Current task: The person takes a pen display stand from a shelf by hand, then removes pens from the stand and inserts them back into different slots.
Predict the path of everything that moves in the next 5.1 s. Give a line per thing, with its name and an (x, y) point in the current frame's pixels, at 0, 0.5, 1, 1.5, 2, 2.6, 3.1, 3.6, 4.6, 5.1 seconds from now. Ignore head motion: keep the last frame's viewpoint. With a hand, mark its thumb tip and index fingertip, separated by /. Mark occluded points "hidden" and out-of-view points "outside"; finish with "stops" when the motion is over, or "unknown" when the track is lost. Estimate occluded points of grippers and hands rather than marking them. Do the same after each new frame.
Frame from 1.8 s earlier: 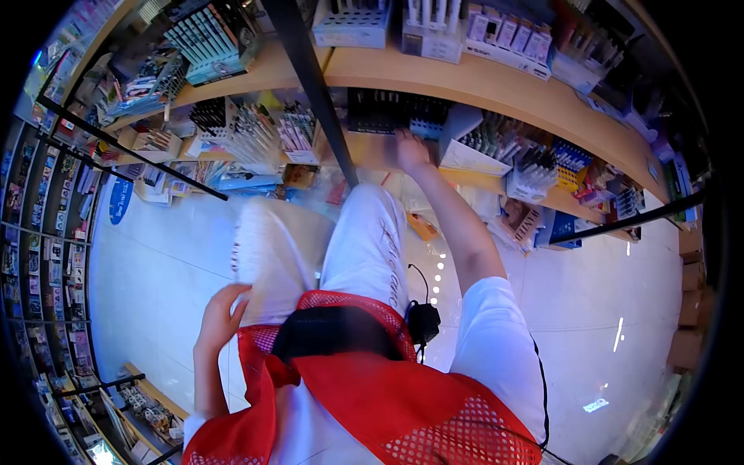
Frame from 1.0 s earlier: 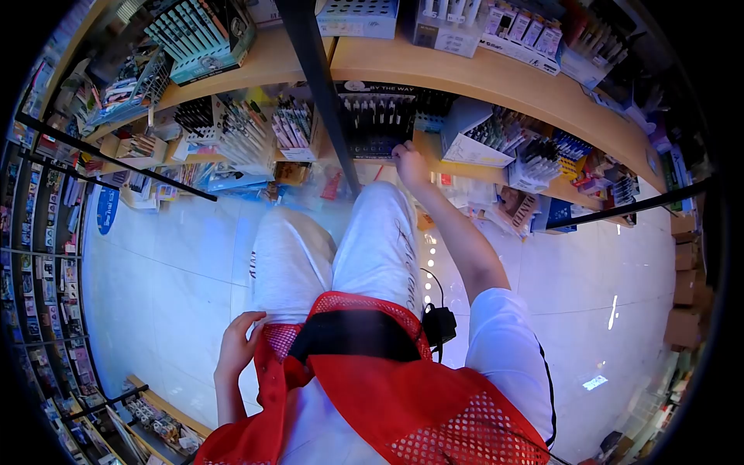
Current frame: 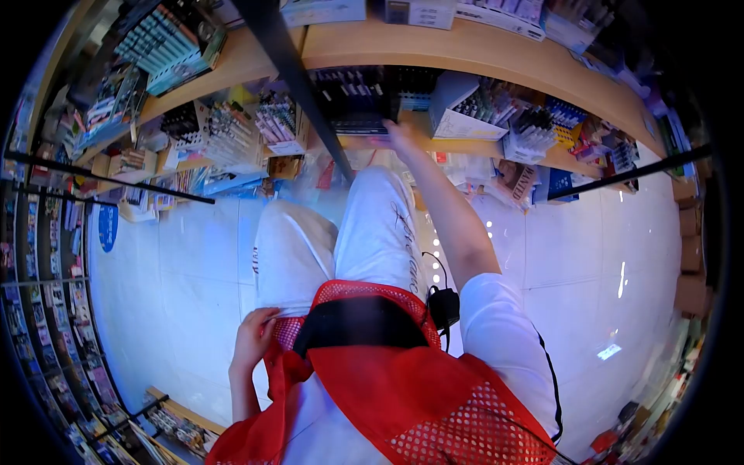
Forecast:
black pen display stand: (352, 101) (389, 118) (407, 202) (374, 225) (371, 169) (411, 108) (604, 355) outside outside outside
black pen with dark label: hidden hidden hidden (455, 202) (478, 159) (584, 320) (607, 399) outside outside outside
left hand: (273, 320)/(276, 311) (281, 324)/(282, 314) (298, 301)/(297, 270) (333, 278)/(317, 219) (325, 255)/(309, 175) (338, 199)/(352, 142) (519, 341)/(574, 279) (503, 441)/(549, 424) outside outside
right hand: (383, 119)/(380, 124) (404, 162)/(407, 163) (439, 244)/(436, 245) (439, 265)/(432, 252) (514, 85)/(518, 62) (513, 75)/(513, 64) (579, 434)/(585, 438) outside outside outside

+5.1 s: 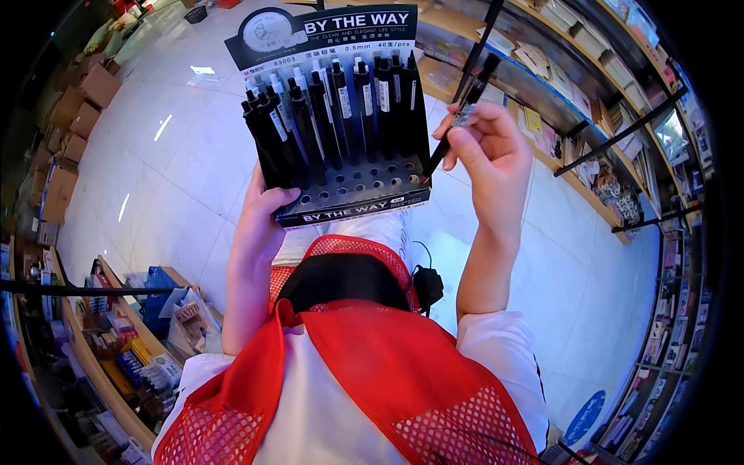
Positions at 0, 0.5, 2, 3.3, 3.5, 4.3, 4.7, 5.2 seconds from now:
black pen display stand: (337, 119) (351, 100) (146, 203) (183, 436) (207, 455) outside outside (208, 450)
black pen with dark label: (462, 116) (453, 122) (155, 173) (154, 384) (174, 407) (220, 451) hidden hidden
black pen with white label: hidden hidden hidden (95, 411) (104, 444) outside outside (186, 443)
left hand: (291, 196)/(290, 148) (302, 182)/(292, 123) (165, 278)/(144, 248) (249, 451)/(228, 462) (274, 463)/outside outside outside (261, 448)/outside
right hand: (449, 130)/(452, 107) (443, 146)/(451, 125) (135, 162)/(135, 155) (73, 422)/(58, 402) unknown

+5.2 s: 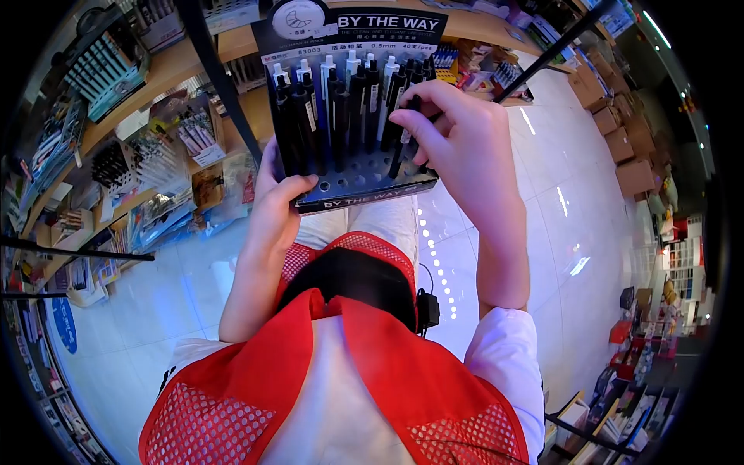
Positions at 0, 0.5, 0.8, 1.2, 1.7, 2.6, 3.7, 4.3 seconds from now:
black pen display stand: (351, 110) (360, 107) (363, 109) (367, 118) (357, 107) (360, 111) (347, 106) (347, 103)
black pen with white label: (403, 137) (408, 120) (417, 108) (408, 120) (397, 137) (395, 147) (388, 128) (390, 126)
black pen with white label: hidden hidden (348, 107) (365, 96) (434, 93) (408, 108) (369, 119) (373, 126)
left hand: (310, 182)/(295, 129) (327, 169)/(321, 126) (327, 175)/(309, 127) (329, 180)/(307, 129) (308, 171)/(292, 124) (310, 172)/(296, 124) (298, 164)/(289, 123) (301, 165)/(291, 122)
right hand: (396, 118)/(411, 108) (400, 102)/(420, 84) (347, 126)/(361, 127) (358, 98)/(366, 99) (430, 100)/(449, 67) (416, 78)/(411, 77) (380, 82)/(377, 76) (361, 75)/(379, 75)

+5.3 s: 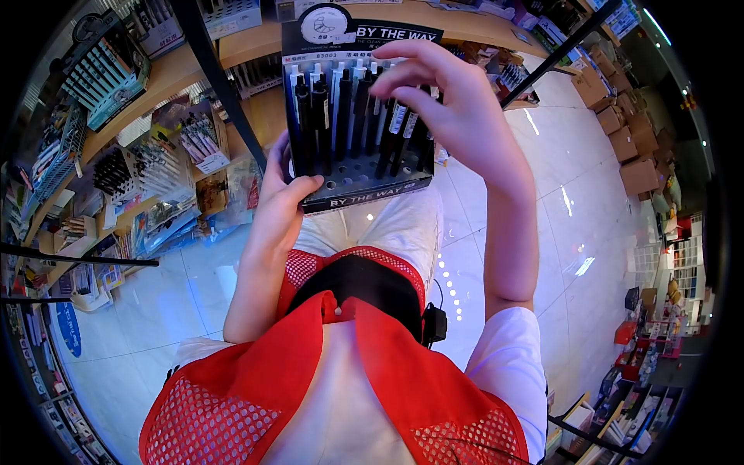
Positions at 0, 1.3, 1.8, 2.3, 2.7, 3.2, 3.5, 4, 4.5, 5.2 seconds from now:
black pen display stand: (360, 113) (342, 105) (345, 107) (355, 114) (347, 110) (344, 105) (339, 105) (337, 105) (352, 114) (349, 112)
black pen with dark label: hidden (424, 135) (421, 137) (427, 138) (421, 134) (417, 140) (414, 139) (410, 137) (421, 157) (451, 93)
black pen with white label: (405, 135) (382, 121) (385, 128) (396, 132) (404, 123) (389, 128) (382, 127) (380, 126) (393, 145) (387, 140)
black pen with white label: (391, 135) (357, 119) (362, 124) (371, 134) (363, 129) (363, 124) (359, 125) (360, 127) (374, 145) (367, 142)
left hand: (315, 179)/(297, 130) (295, 179)/(289, 133) (299, 180)/(291, 134) (302, 179)/(301, 139) (298, 178)/(297, 137) (296, 176)/(290, 131) (287, 176)/(280, 130) (284, 179)/(271, 128) (294, 185)/(280, 129) (290, 184)/(280, 131)
right hand: (392, 92)/(382, 63) (391, 85)/(391, 66) (384, 81)/(389, 68) (405, 80)/(402, 61) (420, 97)/(417, 72) (406, 93)/(401, 72) (402, 94)/(388, 79) (414, 85)/(413, 65) (401, 92)/(411, 83) (443, 84)/(461, 90)

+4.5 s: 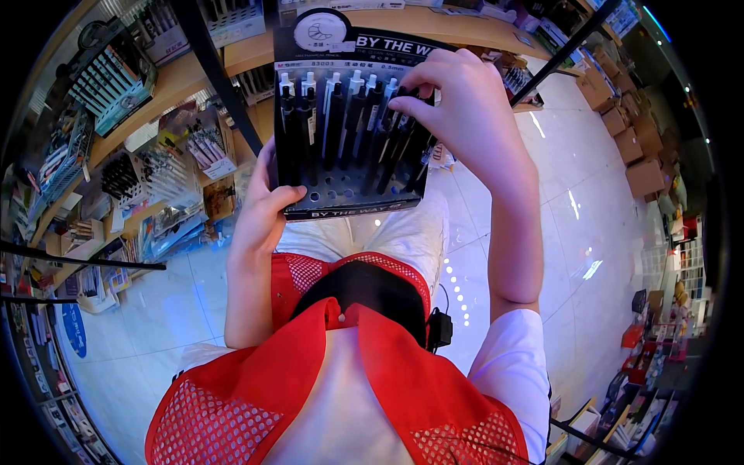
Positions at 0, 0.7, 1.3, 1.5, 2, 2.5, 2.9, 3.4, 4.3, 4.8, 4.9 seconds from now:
black pen display stand: (355, 121) (351, 119) (347, 114) (350, 116) (354, 117) (339, 112) (336, 110) (333, 110) (347, 116) stops
black pen with dark label: (423, 163) (448, 99) (414, 108) (412, 108) (409, 108) (407, 108) stops
black pen with white label: (395, 151) (389, 147) (380, 140) (382, 140) (389, 144) (374, 138) (375, 139) (373, 133) (379, 140) (376, 137) (373, 136)
black pen with white label: (377, 151) (369, 149) (356, 142) (363, 141) (367, 146) (353, 140) (354, 142) (351, 138) (359, 142) (358, 140) (354, 138)
black pen with white label: hidden hidden (395, 104) (398, 106) (400, 108) (389, 99) (380, 96) (380, 96) (457, 128) (430, 137) (425, 137)
left hand: (298, 192)/(284, 136) (294, 190)/(285, 138) (293, 185)/(290, 139) (296, 187)/(294, 138) (300, 190)/(295, 140) (290, 186)/(283, 139) (283, 184)/(273, 137) (285, 189)/(272, 138) (291, 188)/(288, 142) stops
right hand: (400, 99)/(410, 90) (440, 90)/(458, 95) (416, 102)/(439, 84) (403, 96)/(423, 77) (398, 83)/(410, 76) (389, 70)/(401, 60) (384, 61)/(393, 56) (366, 67)/(373, 60) (486, 98)/(467, 68) (453, 113)/(428, 85) (444, 109)/(420, 86)

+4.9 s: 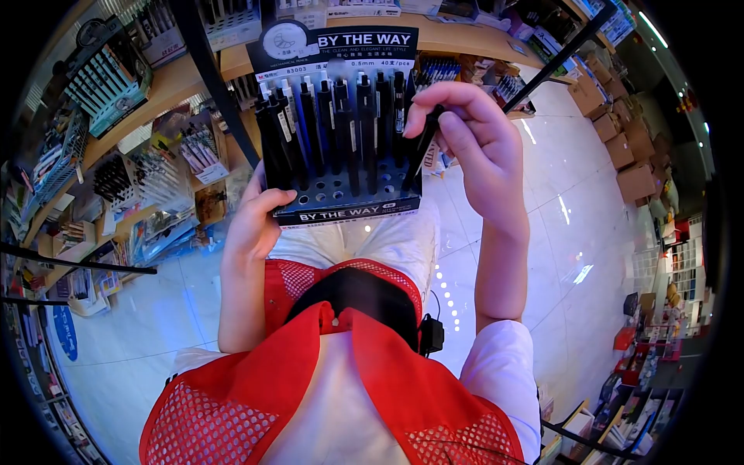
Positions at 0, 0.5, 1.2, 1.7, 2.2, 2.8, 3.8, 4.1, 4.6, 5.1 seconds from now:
black pen display stand: (338, 126) (338, 126) (331, 120) (356, 131) (345, 126) (337, 126) (334, 127) (329, 123) (353, 131) (363, 135)
black pen with white label: (369, 144) (370, 145) (365, 141) (391, 163) (382, 153) (369, 147) (368, 144) (364, 138) (388, 159) (396, 167)
black pen with white label: (349, 146) (349, 148) (345, 143) (375, 163) (363, 156) (349, 148) (347, 146) (343, 141) (373, 160) (382, 167)
black pen with white label: (422, 148) (410, 143) (408, 138) (420, 175) (419, 165) (406, 164) (407, 156) (402, 147) (416, 169) (419, 181)
black pen with silver clip: hidden hidden (378, 106) (387, 126) (394, 101) (399, 145) (385, 143) (384, 138) (402, 163) (407, 173)
left hand: (289, 194)/(287, 150) (286, 195)/(286, 151) (285, 196)/(280, 149) (294, 202)/(281, 145) (291, 200)/(284, 149) (284, 195)/(284, 151) (284, 195)/(287, 153) (282, 193)/(282, 151) (297, 200)/(281, 144) (306, 201)/(293, 144)
right hand: (441, 121)/(419, 98) (407, 116)/(408, 95) (411, 112)/(420, 85) (390, 114)/(404, 105) (395, 77)/(410, 71) (407, 133)/(415, 113) (389, 118)/(395, 100) (382, 108)/(389, 92) (392, 97)/(396, 86) (383, 112)/(395, 103)

